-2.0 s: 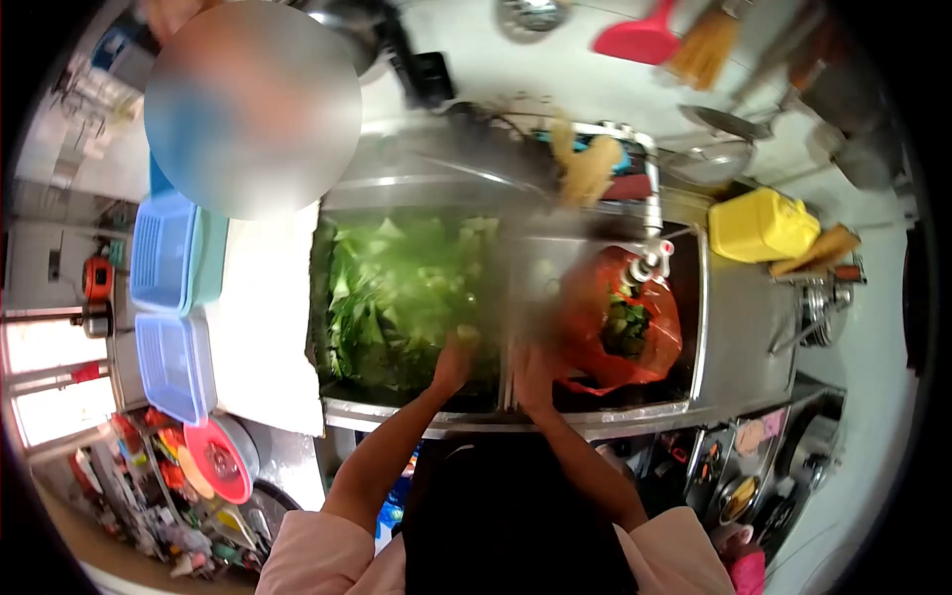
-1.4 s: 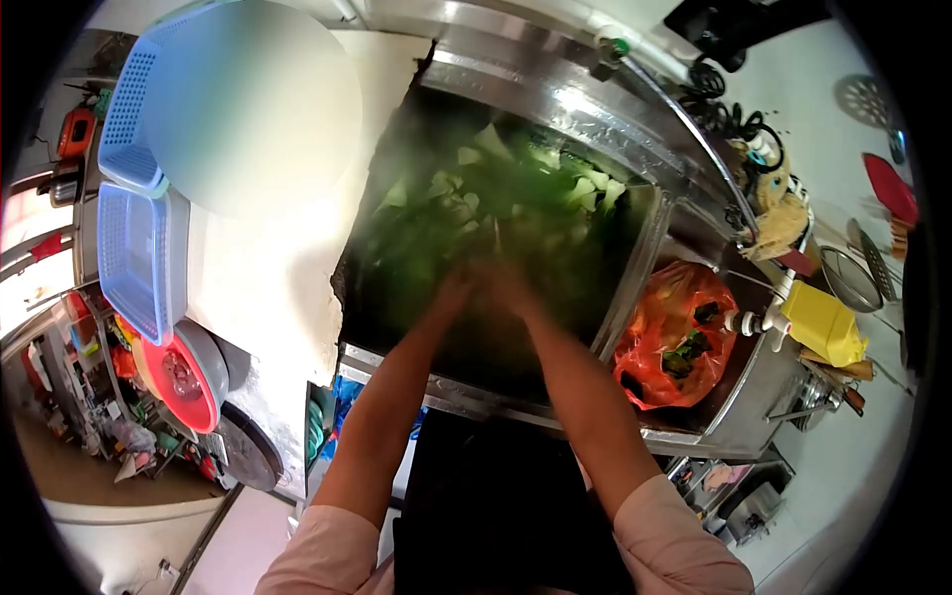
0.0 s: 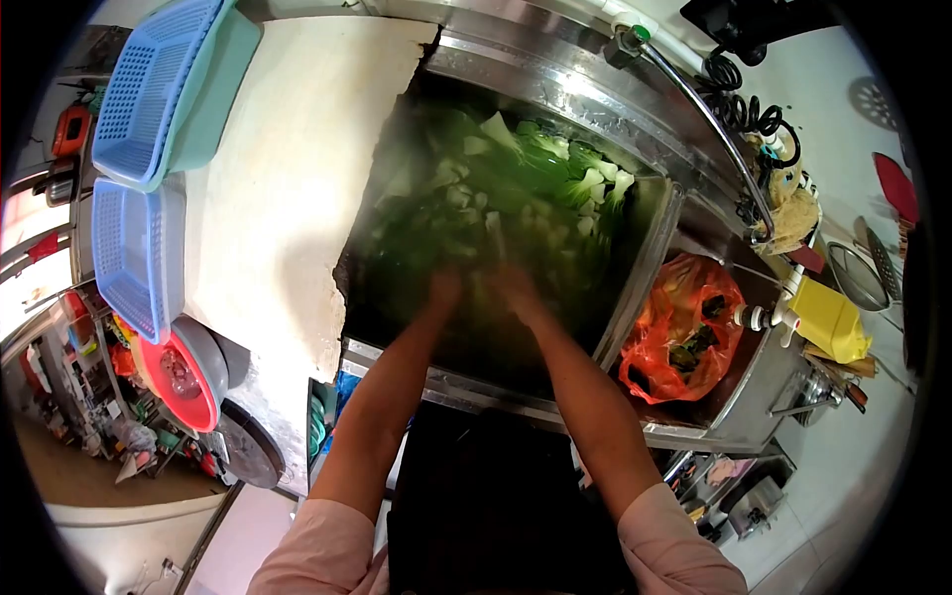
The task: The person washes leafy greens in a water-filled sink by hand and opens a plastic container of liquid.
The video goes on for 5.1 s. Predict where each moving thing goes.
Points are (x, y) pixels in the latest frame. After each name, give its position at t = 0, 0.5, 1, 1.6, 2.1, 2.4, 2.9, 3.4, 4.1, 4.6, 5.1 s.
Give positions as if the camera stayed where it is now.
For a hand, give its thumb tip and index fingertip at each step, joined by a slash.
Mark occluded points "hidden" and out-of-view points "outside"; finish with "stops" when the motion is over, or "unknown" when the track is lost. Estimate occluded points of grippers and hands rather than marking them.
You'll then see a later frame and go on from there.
small metal knife: (498, 248) (490, 277) (495, 276) (500, 274) (498, 271) (502, 276) (488, 273) (496, 278) (494, 281) (493, 283) (512, 264)
left hand: (468, 269)/(455, 265) (482, 285)/(483, 281) (485, 274)/(482, 274) (482, 284)/(484, 283) (497, 275)/(491, 266) (485, 279)/(483, 277) (491, 287)/(486, 271) (480, 287)/(484, 274) (479, 286)/(483, 270) (484, 290)/(485, 282) (472, 268)/(466, 266)
right hand: (486, 275)/(487, 272) (491, 287)/(497, 287) (495, 278)/(500, 275) (495, 285)/(507, 283) (492, 277)/(500, 277) (495, 280)/(502, 279) (484, 277)/(494, 276) (495, 286)/(504, 290) (481, 276)/(491, 276) (490, 290)/(500, 298) (504, 272)/(514, 267)

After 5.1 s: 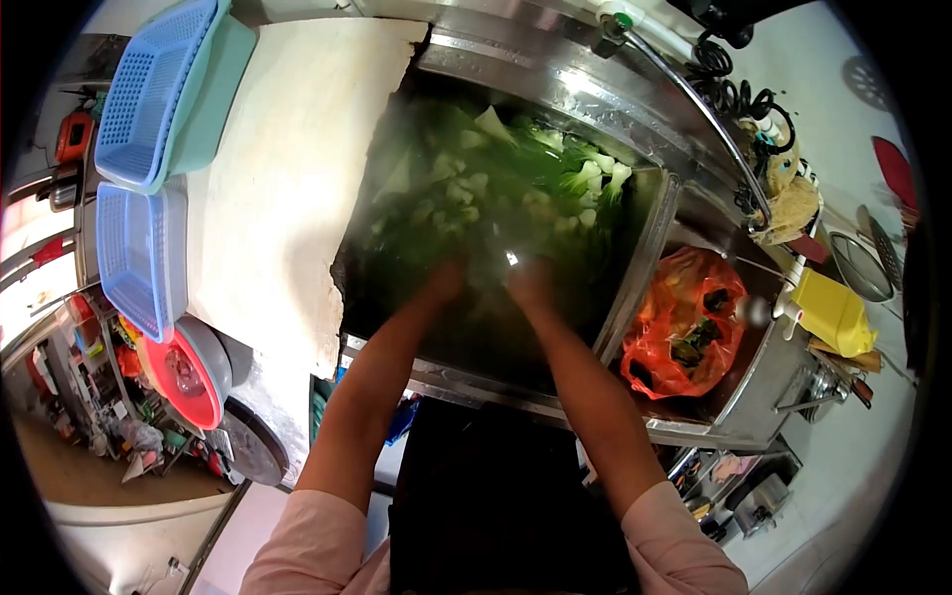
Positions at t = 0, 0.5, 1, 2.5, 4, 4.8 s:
small metal knife: (510, 259) (516, 270) (524, 284) hidden hidden hidden
handful of green bok choy: (479, 271) (539, 297) hidden hidden hidden hidden
handful of green bok choy: hidden hidden (702, 323) (741, 399) (638, 331) (649, 334)
left hand: (471, 263)/(465, 262) (504, 293)/(501, 265) (529, 316)/(517, 285) (686, 403)/(707, 373) (621, 339)/(636, 313) (630, 343)/(647, 321)
right hand: (502, 267)/(512, 262) (558, 312)/(570, 291) (697, 342)/(692, 347) (732, 407)/(761, 400) (632, 376)/(640, 367) (614, 360)/(614, 359)

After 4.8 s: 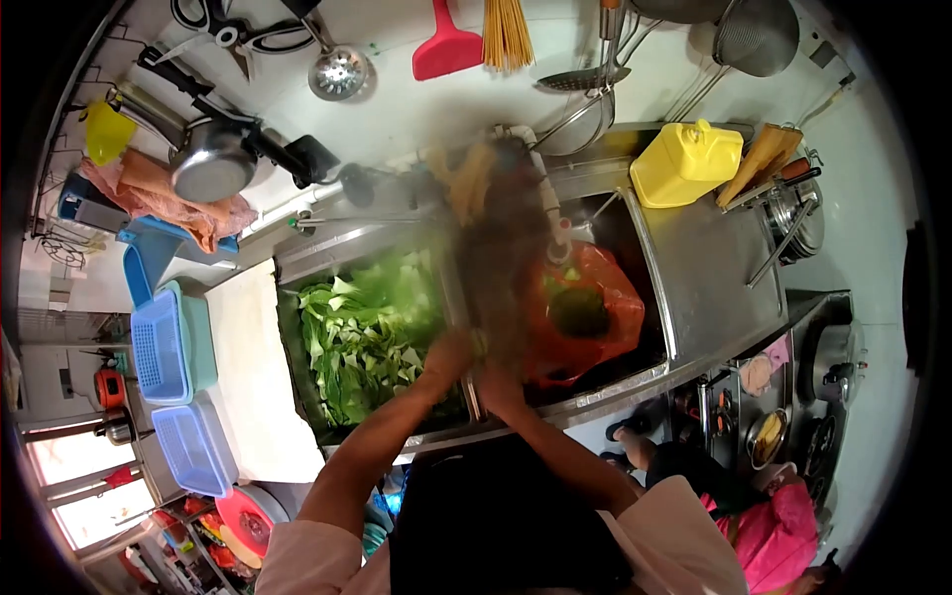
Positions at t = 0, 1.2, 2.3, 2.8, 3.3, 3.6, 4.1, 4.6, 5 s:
handful of green bok choy: (476, 342) (384, 359) (396, 372) (378, 375) (382, 377) (389, 374) (386, 379) (396, 375) (396, 379)
left hand: (466, 357)/(463, 335) (397, 360)/(388, 359) (387, 367)/(396, 371) (367, 375)/(381, 370) (377, 373)/(389, 371) (378, 370)/(390, 368) (381, 372)/(386, 380) (403, 376)/(404, 371) (394, 384)/(399, 373)
right hand: (479, 375)/(484, 375) (400, 366)/(406, 363) (399, 370)/(402, 372) (398, 365)/(404, 369) (410, 360)/(417, 364) (389, 369)/(399, 361) (380, 369)/(391, 371) (384, 365)/(396, 372) (395, 378)/(401, 377)

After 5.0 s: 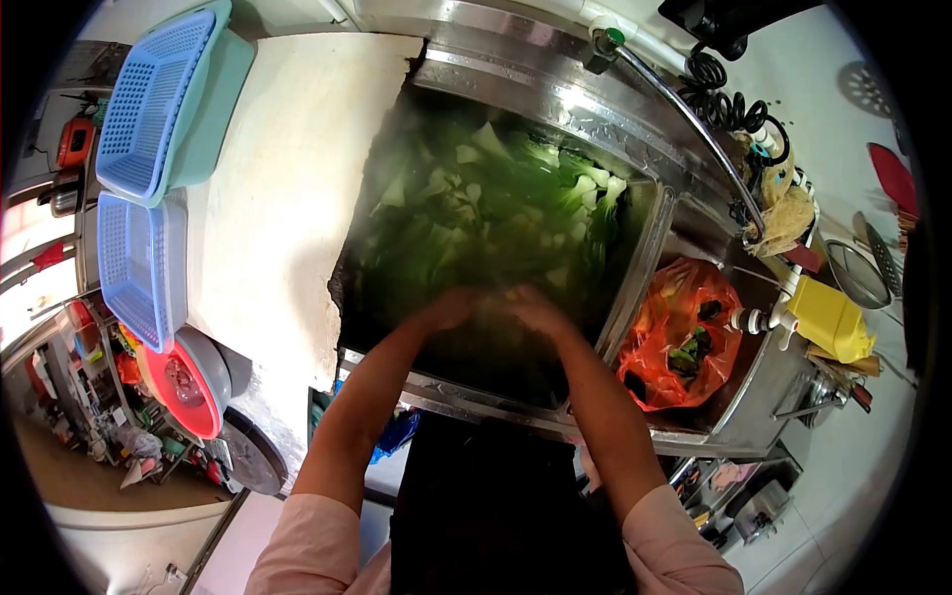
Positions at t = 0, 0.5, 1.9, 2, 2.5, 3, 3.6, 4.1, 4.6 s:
right hand: (497, 308)/(500, 306) (499, 308)/(498, 303) (502, 299)/(505, 304) (498, 299)/(505, 302) (496, 316)/(504, 307) (498, 303)/(504, 303) (498, 301)/(499, 301) (496, 306)/(499, 308) (510, 293)/(524, 289)

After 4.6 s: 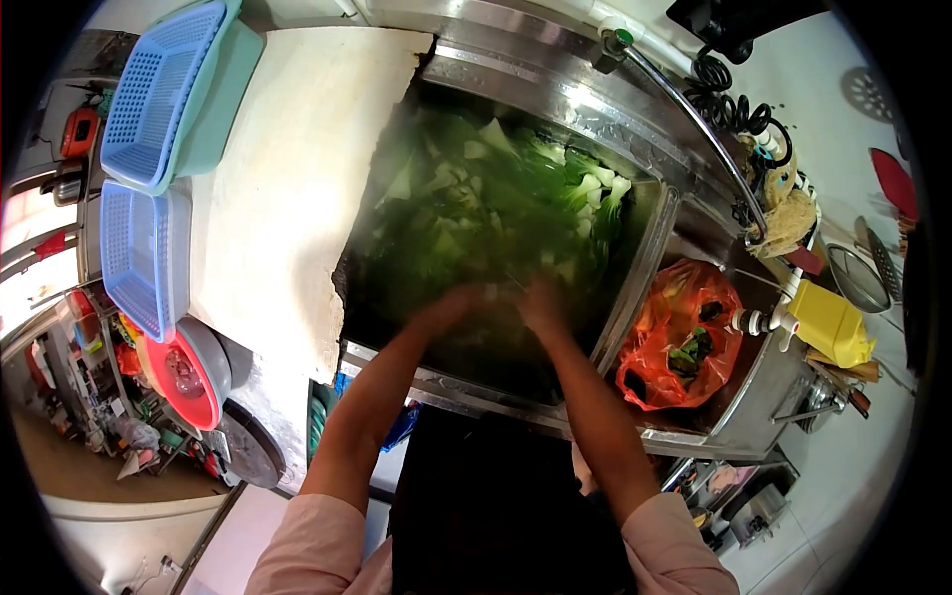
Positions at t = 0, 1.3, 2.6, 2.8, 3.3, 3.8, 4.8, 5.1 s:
small metal knife: (515, 286) hidden (515, 317) (515, 327) (536, 343) (523, 342) hidden hidden
handful of green bok choy: hidden hidden hidden hidden hidden (673, 347) (699, 387) (646, 354)
left hand: (492, 294)/(500, 291) (494, 281)/(502, 283) (517, 332)/(509, 314) (521, 341)/(514, 325) (536, 358)/(533, 341) (528, 355)/(527, 341) (685, 407)/(703, 362) (632, 375)/(639, 341)
right hand: (513, 289)/(527, 285) (485, 312)/(502, 293) (668, 333)/(669, 334) (676, 328)/(673, 330) (643, 322)/(654, 324) (658, 360)/(659, 352) (694, 388)/(691, 382) (647, 382)/(659, 373)

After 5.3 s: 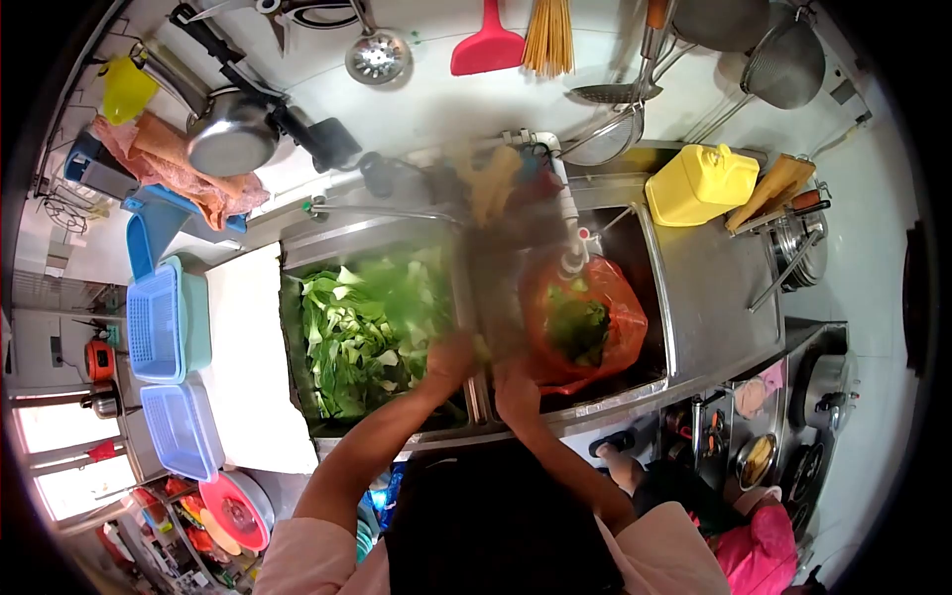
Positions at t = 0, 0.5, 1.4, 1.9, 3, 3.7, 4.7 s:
handful of green bok choy: (480, 348) (483, 351) (485, 352) (479, 355) (396, 371) (389, 369) (399, 375)
left hand: (479, 372)/(465, 337) (480, 371)/(467, 342) (482, 373)/(471, 339) (483, 372)/(471, 338) (395, 370)/(405, 372) (391, 368)/(395, 368) (395, 386)/(399, 381)
right hand: (496, 372)/(510, 364) (489, 378)/(501, 380) (483, 382)/(490, 382) (496, 404)/(503, 407) (399, 361)/(402, 360) (390, 369)/(400, 363) (415, 371)/(426, 372)

